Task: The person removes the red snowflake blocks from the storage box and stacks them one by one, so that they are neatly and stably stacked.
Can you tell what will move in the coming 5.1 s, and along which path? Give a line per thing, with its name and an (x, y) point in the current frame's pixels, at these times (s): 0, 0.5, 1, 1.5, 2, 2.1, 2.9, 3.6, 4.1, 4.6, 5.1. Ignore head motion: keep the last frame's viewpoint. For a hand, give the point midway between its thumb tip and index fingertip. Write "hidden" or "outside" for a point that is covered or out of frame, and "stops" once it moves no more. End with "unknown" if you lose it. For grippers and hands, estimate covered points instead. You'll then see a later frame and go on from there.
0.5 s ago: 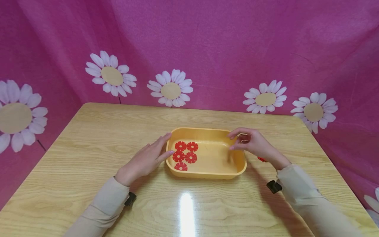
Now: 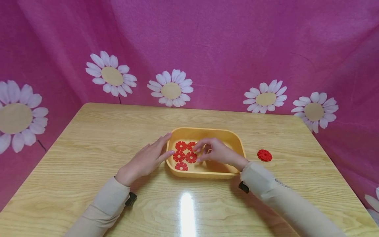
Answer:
red snowflake block: (191, 157) (191, 157) (191, 158) (191, 159) (194, 158) (198, 155) (243, 143) (266, 151) stops
right hand: (198, 154) (194, 156) (194, 156) (193, 157) (196, 155) (200, 153) (244, 142) (265, 148) (266, 149) (267, 150) (246, 141)

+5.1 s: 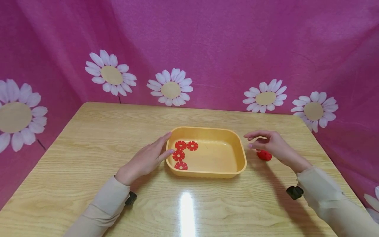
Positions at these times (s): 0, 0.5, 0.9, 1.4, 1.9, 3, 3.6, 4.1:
red snowflake block: (192, 146) (192, 146) (192, 146) (192, 146) (192, 152) (208, 142) (252, 142) (268, 152)
right hand: (246, 140) (209, 139) (197, 145) (195, 146) (195, 151) (211, 141) (253, 140) (267, 149)

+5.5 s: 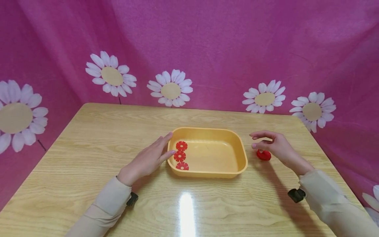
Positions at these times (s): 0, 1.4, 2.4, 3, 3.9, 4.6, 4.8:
red snowflake block: (182, 167) (182, 167) (181, 165) (225, 139) (265, 151) stops
right hand: (250, 139) (184, 164) (184, 162) (226, 136) (265, 146) (266, 146) (260, 142)

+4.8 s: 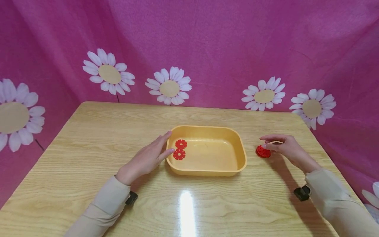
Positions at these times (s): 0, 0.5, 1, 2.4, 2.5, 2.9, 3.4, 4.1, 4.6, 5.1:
red snowflake block: (179, 155) (179, 155) (179, 155) (180, 157) (180, 157) (185, 155) (232, 133) (265, 148) (265, 149) (263, 150)
right hand: (260, 140) (214, 142) (186, 153) (182, 155) (182, 155) (188, 152) (233, 133) (264, 144) (264, 146) (263, 141)

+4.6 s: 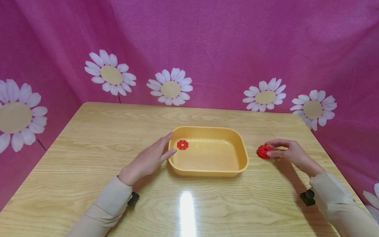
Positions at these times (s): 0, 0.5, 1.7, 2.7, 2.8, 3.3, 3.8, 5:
red snowflake block: (182, 145) (182, 145) (182, 145) (181, 150) (181, 150) (181, 152) (191, 148) (266, 148)
right hand: (265, 147) (264, 142) (191, 143) (184, 148) (184, 148) (185, 150) (194, 144) (267, 144)

